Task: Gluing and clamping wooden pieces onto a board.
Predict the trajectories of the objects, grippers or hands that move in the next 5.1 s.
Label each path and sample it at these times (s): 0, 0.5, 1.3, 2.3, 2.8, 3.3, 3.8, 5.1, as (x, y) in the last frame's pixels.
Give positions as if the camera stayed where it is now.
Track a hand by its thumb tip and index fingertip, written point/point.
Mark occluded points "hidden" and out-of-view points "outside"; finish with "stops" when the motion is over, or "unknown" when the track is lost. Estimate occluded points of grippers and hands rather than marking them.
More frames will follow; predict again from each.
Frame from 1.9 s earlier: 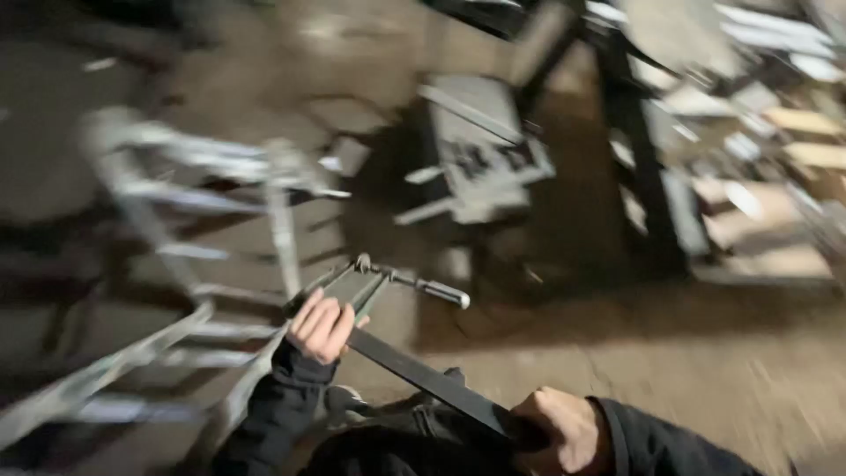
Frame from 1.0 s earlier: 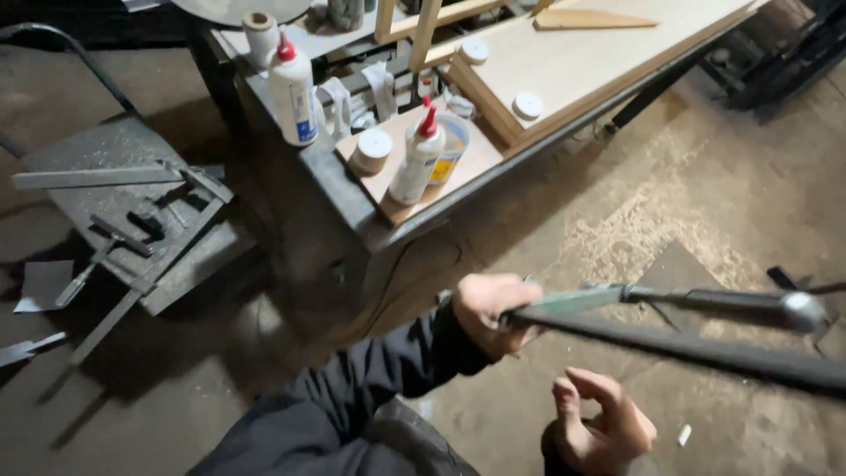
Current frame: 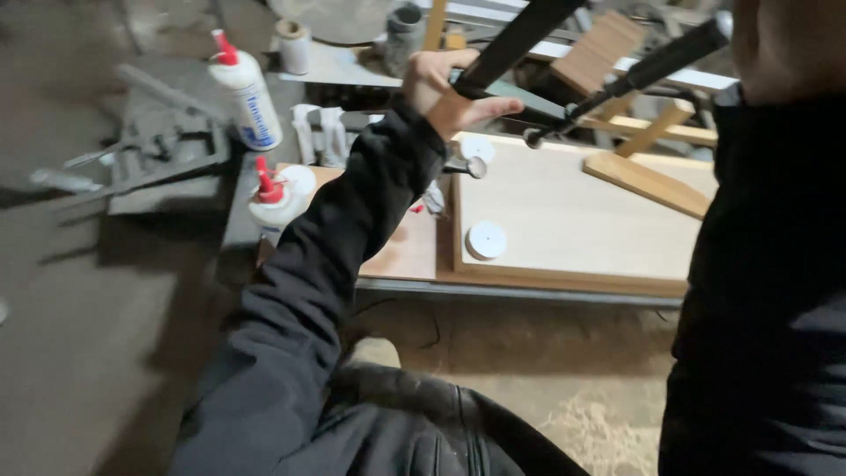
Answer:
metal bar clamp: (509, 79) (461, 68) (430, 89) (441, 110) (437, 112) (439, 116) (440, 118) (448, 137)
left hand: (518, 99)/(482, 90) (469, 108)/(451, 83) (441, 143)/(426, 123) (454, 158)/(444, 143) (457, 151)/(448, 137) (457, 155)/(449, 140) (454, 159)/(447, 145) (455, 131)/(441, 124)
right hand: (709, 179)/(700, 195) outside outside (438, 32)/(439, 37) (429, 51)/(430, 58) (431, 64)/(430, 63) (434, 66)/(429, 60) (539, 42)/(529, 44)

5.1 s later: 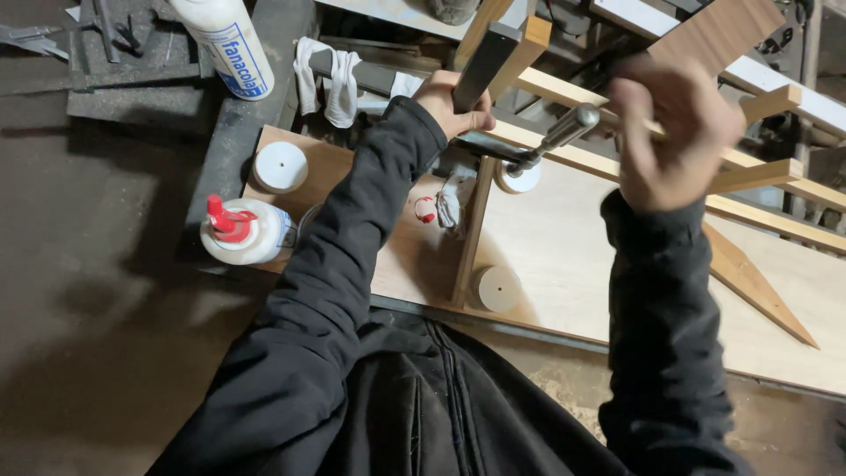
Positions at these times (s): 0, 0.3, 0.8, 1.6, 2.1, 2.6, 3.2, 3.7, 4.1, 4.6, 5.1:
metal bar clamp: (486, 132) (490, 136) (488, 139) (493, 137) (493, 139) (496, 140) (496, 143) (509, 85) stops
left hand: (496, 127)/(482, 115) (501, 119)/(486, 112) (502, 113)/(494, 110) (515, 90)/(518, 98) (528, 91)/(523, 96) (533, 95)/(525, 96) (536, 94)/(530, 99) (547, 90)/(545, 92) (549, 92)/(544, 89) (538, 94)/(534, 94) (544, 99)/(538, 95)
right hand: (637, 75)/(622, 72) (515, 198)/(551, 153) (499, 192)/(537, 150) (496, 188)/(537, 145) (492, 186)/(532, 149) (501, 185)/(543, 144) (591, 144)/(592, 119) (595, 151)/(609, 119) (600, 154)/(615, 119) (460, 253)/(462, 243) (417, 253)/(424, 244)

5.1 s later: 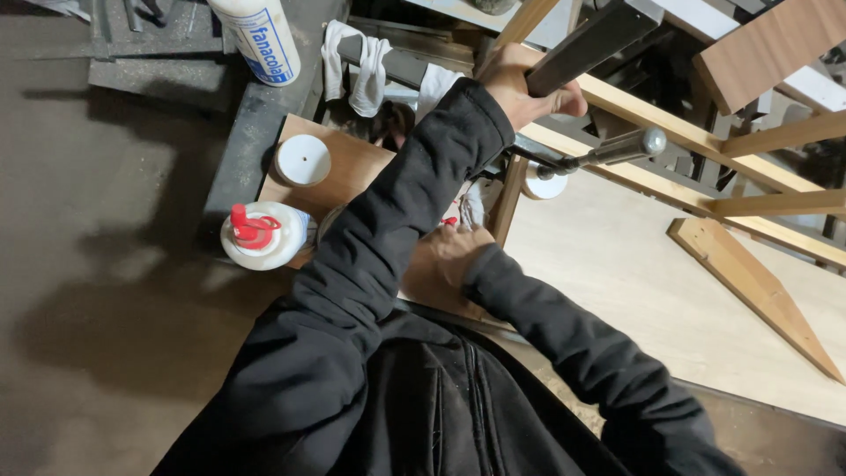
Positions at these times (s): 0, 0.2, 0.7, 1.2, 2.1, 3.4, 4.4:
metal bar clamp: (545, 85) (548, 84) (550, 72) (557, 110) (508, 110) (497, 109) (523, 110)
left hand: (586, 104)/(579, 99) (587, 100)/(583, 99) (594, 91)/(583, 72) (584, 292)/(573, 206) (285, 234)/(284, 219) (293, 251)/(289, 238) (455, 229)/(445, 196)
right hand: (441, 255)/(449, 247) (429, 239)/(435, 227) (590, 65)/(670, 1) (700, 15)/(668, 28) (600, 29)/(583, 44) (611, 15)/(592, 24) (601, 25)/(583, 37)

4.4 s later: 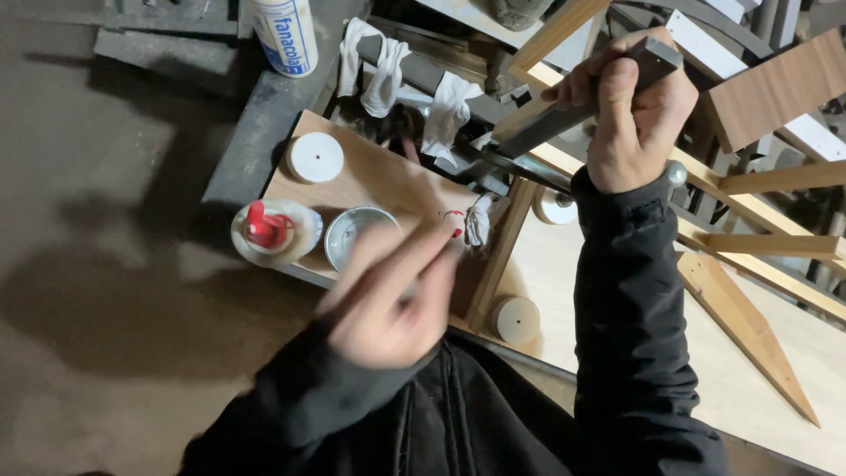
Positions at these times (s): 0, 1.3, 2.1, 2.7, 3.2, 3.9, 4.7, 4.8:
metal bar clamp: (529, 139) (538, 109) (541, 99) (536, 99) (535, 158) stops
left hand: (448, 256)/(441, 223) (552, 115)/(530, 108) (550, 110)/(537, 97) (547, 113)/(526, 96) (553, 115)/(535, 87) (553, 114)/(536, 96) (554, 122)/(535, 114) (552, 120)/(534, 112)
right hand: (618, 67)/(597, 74) (520, 218)/(562, 168) (522, 217)/(558, 177) (625, 170)/(623, 137) (607, 173)/(660, 154) (627, 163)/(637, 140) (618, 177)/(672, 180) (599, 178)/(662, 185)

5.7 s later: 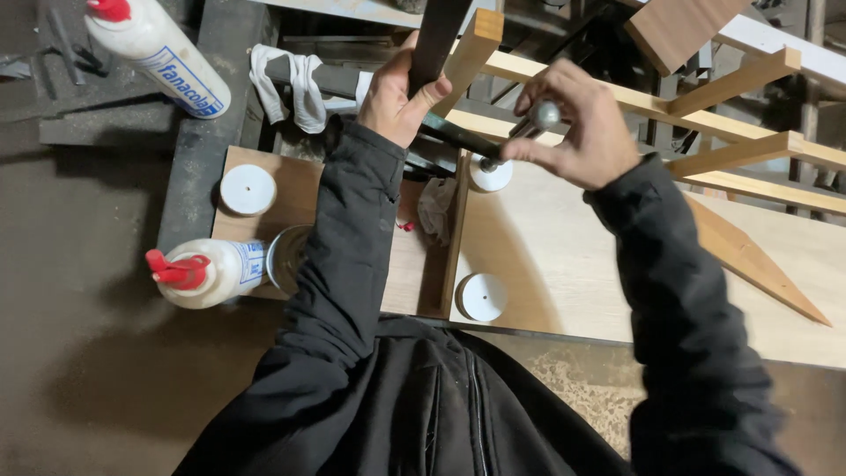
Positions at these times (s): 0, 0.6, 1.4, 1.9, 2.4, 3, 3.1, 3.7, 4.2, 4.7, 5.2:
metal bar clamp: (452, 132) (452, 133) (463, 131) (464, 130) (466, 128) (474, 128) (472, 125) (484, 130) (488, 130) (490, 135) (482, 161)
left hand: (453, 86)/(437, 77) (455, 87)/(440, 75) (466, 77)/(449, 27) (468, 73)/(455, 46) (471, 67)/(459, 46) (480, 63)/(467, 50) (482, 63)/(469, 55) (492, 62)/(477, 54) (498, 68)/(489, 52) (497, 66)/(483, 58) (442, 58)/(391, 28)
right hand: (499, 160)/(538, 108) (509, 100)/(524, 128) (519, 99)/(533, 129) (525, 91)/(527, 115) (555, 53)/(548, 99) (564, 52)/(546, 97) (573, 50)/(558, 94) (567, 52)/(552, 97) (561, 79)/(561, 100) (586, 56)/(562, 83) (615, 99)/(605, 52)

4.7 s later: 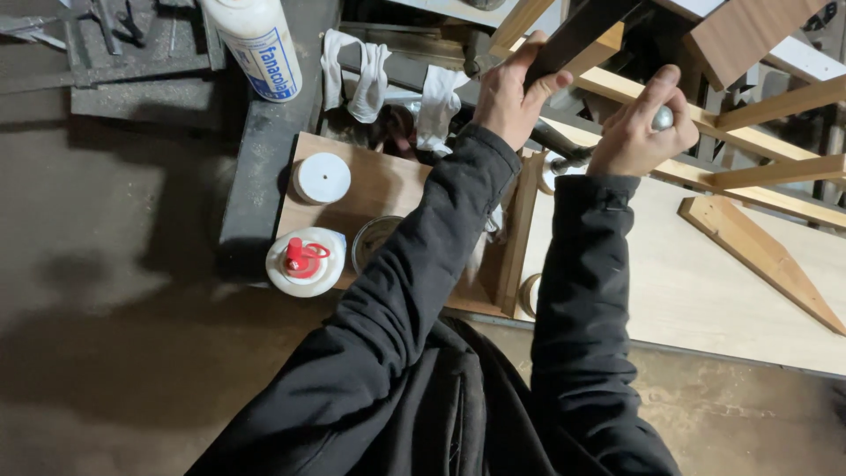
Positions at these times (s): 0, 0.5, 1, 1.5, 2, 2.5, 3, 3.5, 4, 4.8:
metal bar clamp: (549, 136) (556, 161) (556, 161) (556, 161) (556, 161) (556, 161) (556, 161) (556, 161) hidden hidden
left hand: (571, 67)/(553, 57) (546, 52)/(495, 15) (472, 318)/(475, 299) (472, 387)/(473, 375) (442, 384)/(441, 372) (452, 374)/(451, 363) (462, 364)/(459, 349) (407, 411)/(412, 394) outside outside
right hand: (663, 67)/(629, 91) (703, 113)/(692, 65) (564, 277)/(586, 245) (562, 267)/(569, 244) (563, 271)/(566, 248) (561, 280)/(586, 252) (539, 352)/(564, 338) (479, 394)/(488, 383) outside outside

